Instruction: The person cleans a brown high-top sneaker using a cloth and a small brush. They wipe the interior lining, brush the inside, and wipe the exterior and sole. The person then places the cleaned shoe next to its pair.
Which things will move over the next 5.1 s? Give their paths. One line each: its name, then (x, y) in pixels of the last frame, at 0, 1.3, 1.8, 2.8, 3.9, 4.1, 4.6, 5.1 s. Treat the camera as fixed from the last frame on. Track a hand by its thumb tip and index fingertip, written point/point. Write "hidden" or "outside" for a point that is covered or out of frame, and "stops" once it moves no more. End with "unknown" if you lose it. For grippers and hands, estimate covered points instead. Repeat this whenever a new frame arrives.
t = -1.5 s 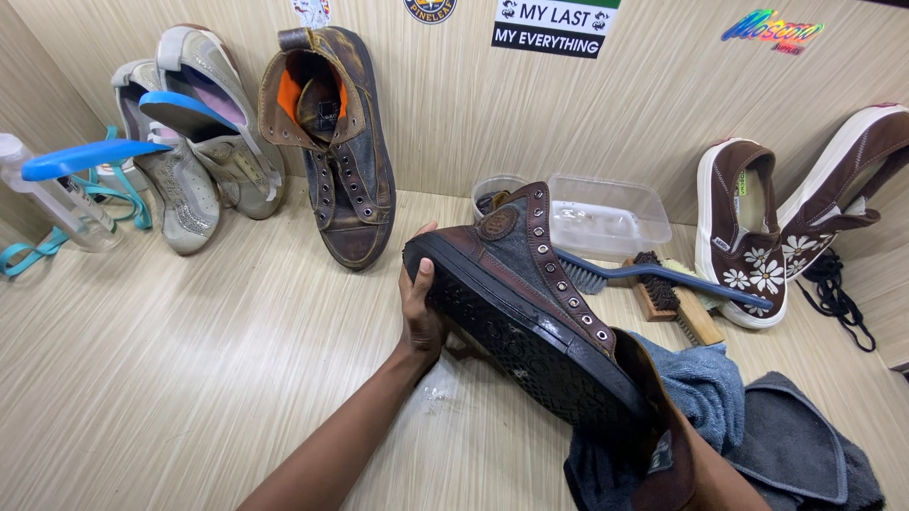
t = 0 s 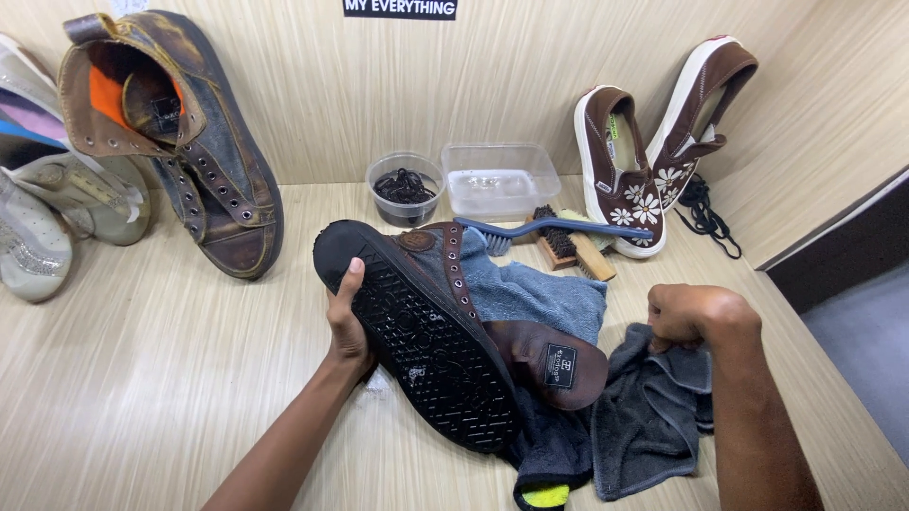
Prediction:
brown high-top sneaker: (447, 334) (433, 338) (431, 337) (409, 285) (392, 290) (424, 316) (433, 382) (420, 311)
blue microfiber cloth: (537, 295) (537, 295) (568, 253) (472, 354) (464, 350) (491, 409) (391, 294) (497, 388)
dark gray cloth: (650, 409) (607, 378) stops
left hand: (359, 262)/(364, 237) (365, 262)/(377, 247) (367, 262)/(373, 249) (360, 266)/(356, 253) (323, 258)/(357, 243) (305, 268)/(341, 234) (286, 260)/(347, 241) (304, 265)/(359, 233)
right hand: (664, 350)/(659, 333) (537, 314)/(527, 265) (619, 194)/(622, 189) (395, 370)/(379, 365) (440, 368)/(409, 346) (442, 441)/(431, 441) (335, 306)/(335, 259) (467, 455)/(470, 400)

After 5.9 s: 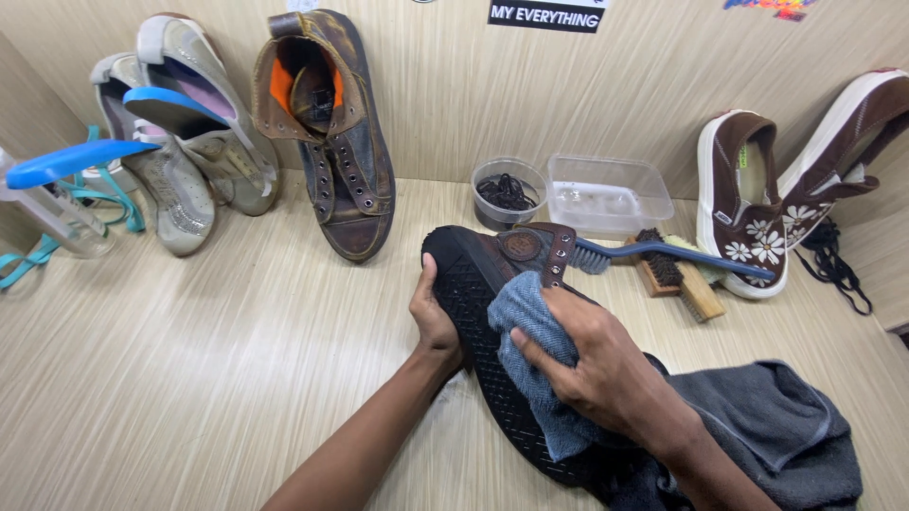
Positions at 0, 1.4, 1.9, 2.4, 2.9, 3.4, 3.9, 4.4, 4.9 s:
brown high-top sneaker: (490, 319) (494, 306) (506, 315) (520, 356) (506, 321) (475, 319) (484, 299) (482, 269) (447, 180)
blue microfiber cloth: (540, 355) (547, 363) (561, 394) (528, 300) (647, 430) (547, 393) stops
left hand: (428, 254)/(463, 238) (413, 252)/(458, 240) (421, 245)/(469, 242) (435, 240)/(477, 229) (425, 241)/(461, 234) (409, 231)/(459, 231) (406, 225)/(479, 207) (400, 211)/(420, 182) (400, 173)/(414, 148)
right hand: (512, 335)/(533, 341) (522, 386)/(529, 357) (519, 412)/(555, 395) (451, 233)/(488, 246) (608, 429)/(653, 435) (523, 260)/(525, 260) (538, 226)/(543, 217) (533, 186)/(535, 183) (516, 143)/(523, 137)

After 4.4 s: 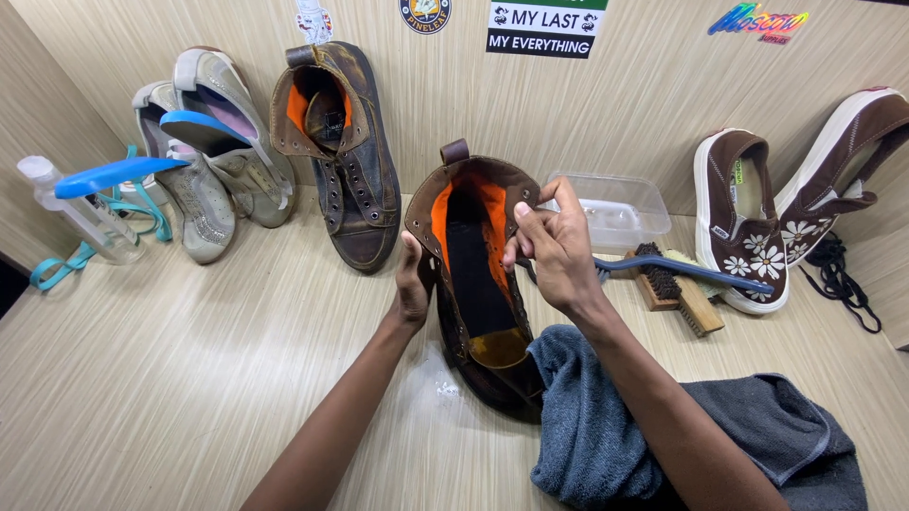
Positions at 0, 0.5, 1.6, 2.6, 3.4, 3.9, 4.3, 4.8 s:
brown high-top sneaker: (480, 284) (446, 200) (433, 176) (434, 155) (437, 159) (439, 157) (432, 160) (440, 165)
left hand: (404, 229)/(424, 202) (404, 194)/(418, 171) (425, 164)/(410, 191) (420, 194)/(395, 146) (432, 240)/(422, 186) (421, 209)/(405, 175) (389, 194)/(397, 176) (318, 141)/(324, 123)
right hand: (525, 205)/(527, 203) (506, 166)/(512, 160) (463, 316)/(461, 298) (472, 228)/(468, 177) (459, 232)/(457, 225) (466, 224)/(466, 198) (465, 228)/(463, 208) (468, 231)/(472, 234)

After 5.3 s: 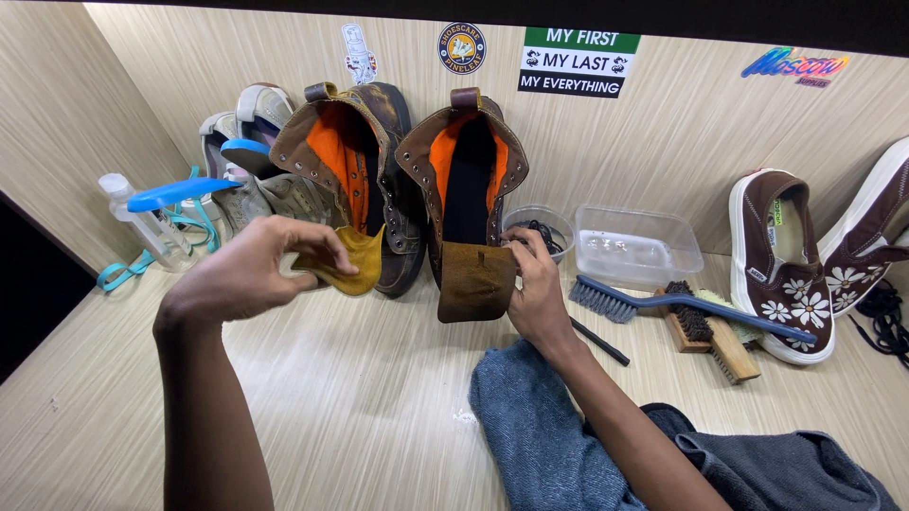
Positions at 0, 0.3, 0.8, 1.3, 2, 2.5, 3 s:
brown high-top sneaker: (466, 196) (468, 197) (466, 198) (468, 189) (456, 198) (464, 213) (407, 195)
brown high-top sneaker: (358, 185) (356, 185) (358, 178) (358, 178) (351, 185) (329, 213) (283, 287)
left hand: (329, 283)/(359, 271) (367, 272)/(384, 237) (445, 338)/(460, 239) (437, 225)/(446, 194) (323, 152)/(299, 126) (267, 170)/(279, 154) (234, 191)/(240, 185)
right hand: (489, 256)/(495, 259) (497, 265)/(493, 262) (489, 260)/(496, 260) (496, 249)/(497, 229) (486, 155)/(509, 113) (526, 147)/(508, 149) (454, 121)/(442, 110)

